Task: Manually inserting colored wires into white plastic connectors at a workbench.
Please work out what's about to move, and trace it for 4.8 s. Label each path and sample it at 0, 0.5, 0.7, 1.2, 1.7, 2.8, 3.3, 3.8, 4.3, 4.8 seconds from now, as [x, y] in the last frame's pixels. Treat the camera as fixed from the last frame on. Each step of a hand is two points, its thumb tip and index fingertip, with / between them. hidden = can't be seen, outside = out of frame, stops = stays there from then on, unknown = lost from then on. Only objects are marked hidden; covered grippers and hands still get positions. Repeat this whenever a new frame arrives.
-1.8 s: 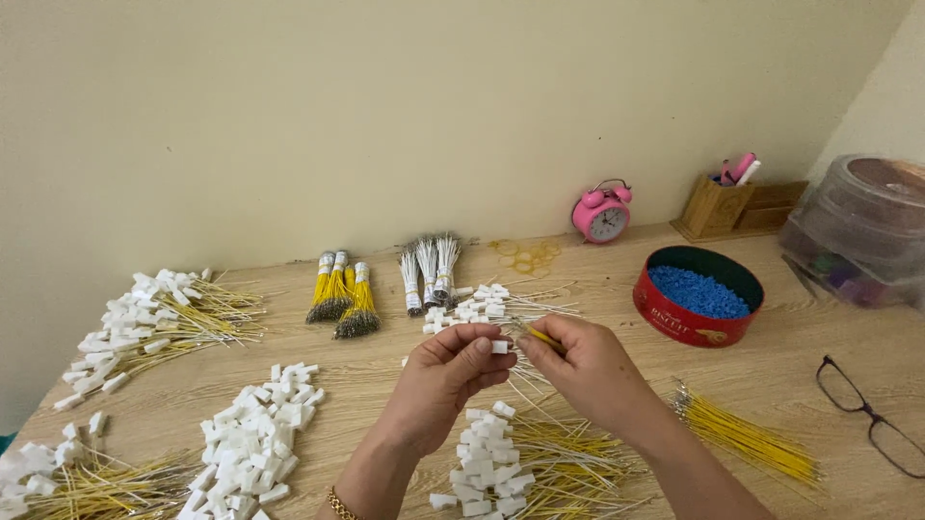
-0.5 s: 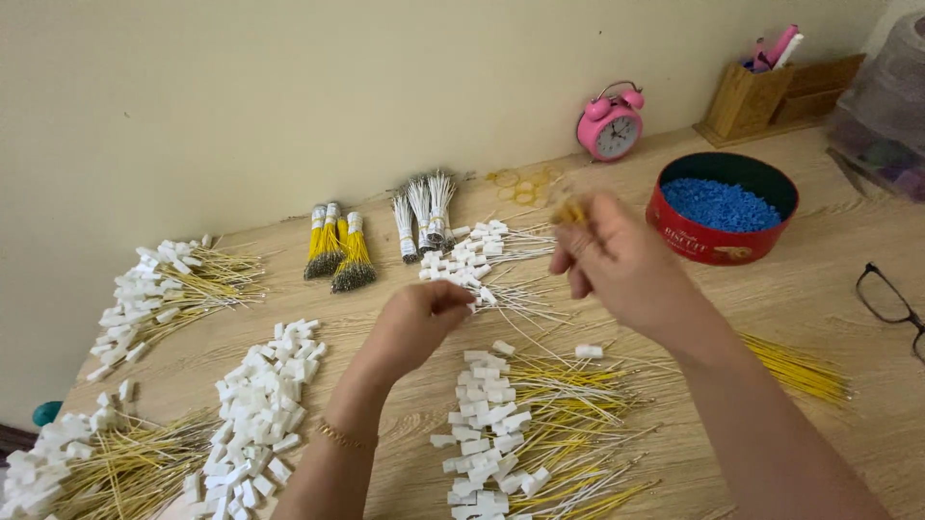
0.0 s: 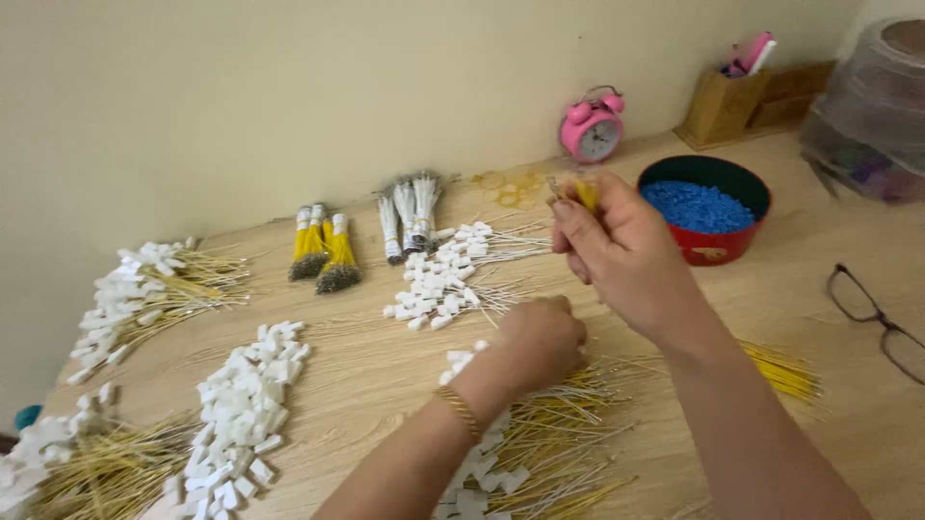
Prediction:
bunch of yellow wires: [584, 194] [584, 219] [565, 230] [541, 242] [527, 265] [494, 294] [490, 294] [592, 183] [545, 242] [514, 264]
left hand: [582, 359]/[576, 344] [503, 376]/[503, 349] [447, 302]/[442, 293] [464, 310]/[442, 309] [435, 282]/[431, 282] [443, 292]/[464, 306] [452, 294]/[473, 306] [478, 341]/[481, 344] [493, 286]/[511, 280] [457, 275]/[458, 264]
right hand: [562, 205]/[559, 208] [549, 236]/[547, 235] [534, 245]/[534, 248] [513, 264]/[517, 262] [502, 281]/[506, 290] [476, 315]/[490, 317] [479, 312]/[495, 310] [577, 195]/[560, 201] [523, 257]/[522, 253] [495, 275]/[498, 287]

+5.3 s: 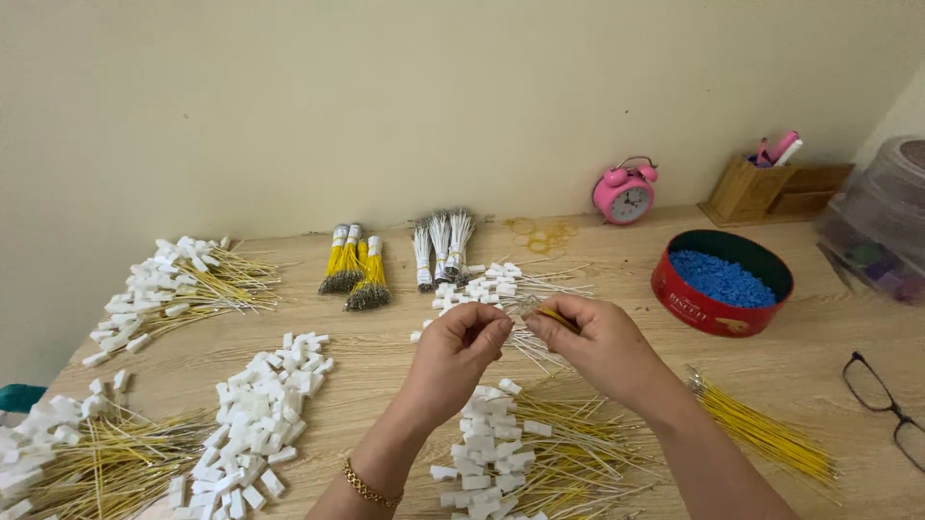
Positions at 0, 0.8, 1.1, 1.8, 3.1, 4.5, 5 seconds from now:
bunch of yellow wires: [551, 315] [554, 316] [546, 319] [541, 328] [555, 314] [542, 330] [537, 333]
white connector with wires: hidden hidden hidden hidden [500, 310] [508, 336] [512, 342]
left hand: [507, 326]/[512, 330] [492, 315]/[503, 318] [491, 316]/[501, 320] [497, 325]/[503, 329] [491, 316]/[488, 307] [489, 326]/[502, 325] [499, 331]/[506, 336]
right hand: [533, 323]/[528, 328] [537, 335]/[543, 330] [535, 337]/[539, 337] [530, 341]/[556, 343] [539, 331]/[543, 327] [538, 344]/[542, 328] [529, 346]/[533, 339]

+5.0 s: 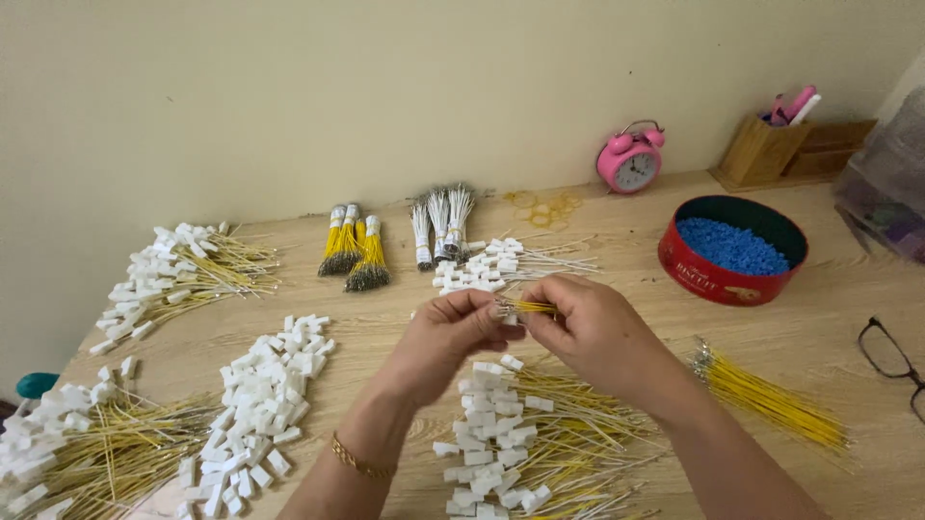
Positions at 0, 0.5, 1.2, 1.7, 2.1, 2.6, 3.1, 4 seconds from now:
bunch of yellow wires: [533, 306] [537, 294] [544, 296] [552, 291] [556, 288] [556, 289] [548, 294] [610, 244]
white connector with wires: [509, 316] [516, 365] hidden hidden hidden hidden hidden hidden
white connector with wires: hidden hidden hidden hidden [497, 290] [504, 298] [512, 304] [515, 366]
left hand: [496, 306]/[503, 311] [475, 332]/[469, 315] [505, 301]/[512, 293] [502, 299]/[510, 295] [484, 290]/[493, 276] [492, 297]/[501, 283] [500, 305]/[511, 292] [494, 360]/[502, 350]
right hand: [525, 319]/[530, 312] [538, 310]/[529, 318] [534, 304]/[529, 308] [526, 302]/[524, 303] [538, 299]/[536, 300] [539, 307]/[547, 309] [532, 307]/[541, 313] [591, 253]/[579, 261]

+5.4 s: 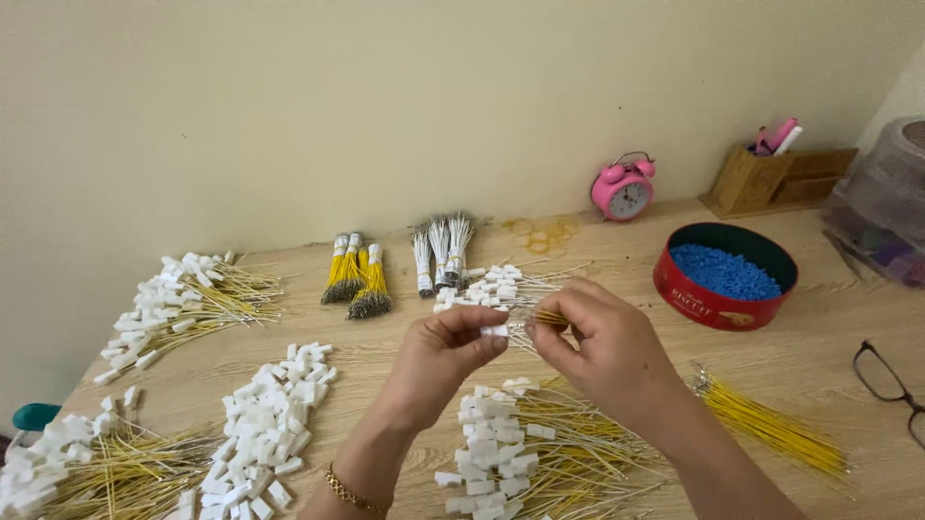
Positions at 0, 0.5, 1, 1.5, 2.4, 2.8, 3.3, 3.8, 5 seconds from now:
bunch of yellow wires: [549, 318] [551, 326] [535, 325] [584, 285] [566, 310] [570, 314] [556, 319] [553, 324] [527, 368]
white connector with wires: [494, 331] [501, 336] [502, 340] [517, 387] hidden hidden hidden hidden hidden
white connector with wires: hidden hidden hidden hidden hidden hidden [495, 318] [499, 324] [499, 386]
left hand: [500, 344]/[503, 323] [504, 347]/[508, 326] [509, 343]/[512, 332] [503, 395]/[505, 381] [490, 324]/[494, 321] [492, 299]/[493, 291] [493, 327]/[500, 307] [491, 326]/[500, 308] [487, 299]/[489, 283]
right hand: [531, 334]/[539, 327] [522, 340]/[539, 340] [523, 339]/[535, 344] [578, 297]/[567, 286] [544, 316]/[540, 311] [543, 319]/[545, 310] [538, 326]/[546, 318] [536, 335]/[542, 321] [522, 382]/[532, 386]

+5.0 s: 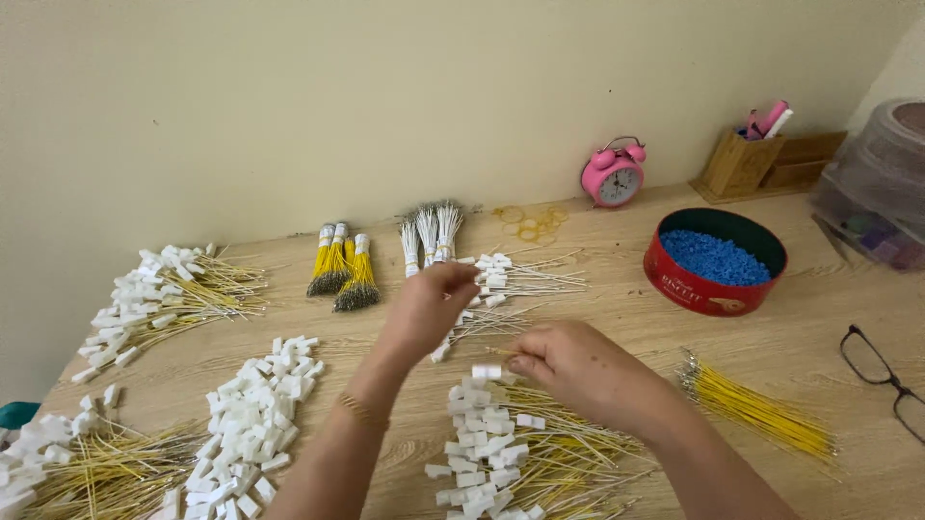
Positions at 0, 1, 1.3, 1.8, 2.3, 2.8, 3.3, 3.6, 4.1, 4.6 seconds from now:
bunch of yellow wires: [515, 354] [551, 296] [540, 301] [538, 309] [530, 304] [527, 306] [525, 319] [508, 361] [538, 305] [544, 305]
white connector with wires: hidden hidden [497, 303] [497, 313] [496, 312] [501, 314] [497, 323] [486, 369] stops
left hand: [474, 286]/[475, 270] [484, 297]/[486, 285] [482, 310]/[492, 298] [480, 311]/[494, 303] [480, 310]/[491, 300] [487, 312]/[495, 305] [479, 312]/[490, 307] [456, 296]/[451, 291] [472, 316]/[465, 306] [462, 283]/[471, 280]
right hand: [510, 367]/[520, 371] [526, 308]/[524, 300] [527, 312]/[527, 307] [530, 321]/[532, 306] [529, 312]/[528, 300] [526, 318]/[531, 311] [514, 327]/[524, 323] [507, 375]/[527, 376] [521, 311]/[531, 317] [522, 313]/[522, 305]

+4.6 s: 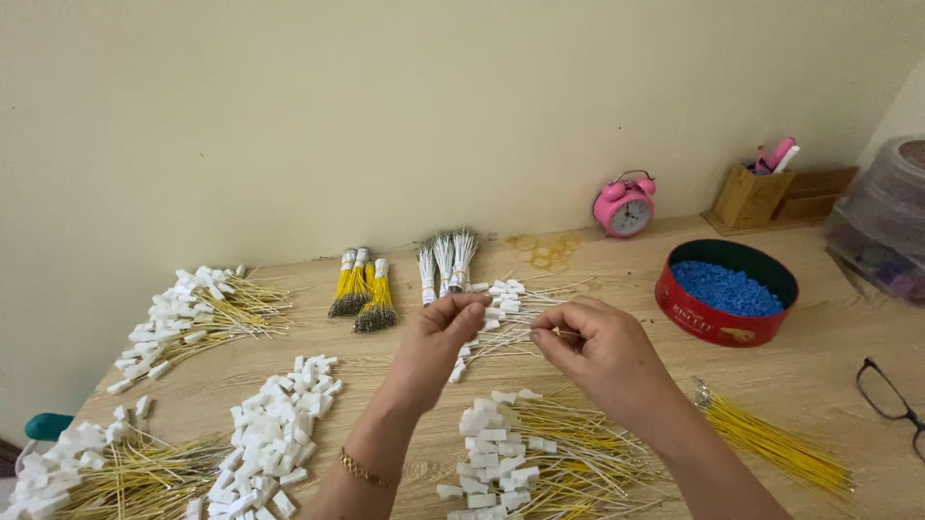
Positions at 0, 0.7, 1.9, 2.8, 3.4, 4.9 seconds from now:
bunch of yellow wires: hidden hidden hidden [751, 408] [779, 338] hidden
left hand: [479, 309]/[488, 306] [483, 313]/[505, 319] [495, 320]/[515, 323] [519, 363]/[527, 363] [513, 365]/[518, 358] [525, 297]/[544, 281]
right hand: [538, 339]/[538, 331] [541, 333]/[544, 325] [533, 338]/[539, 330] [756, 409]/[766, 399] [792, 350]/[796, 353] [520, 350]/[524, 348]

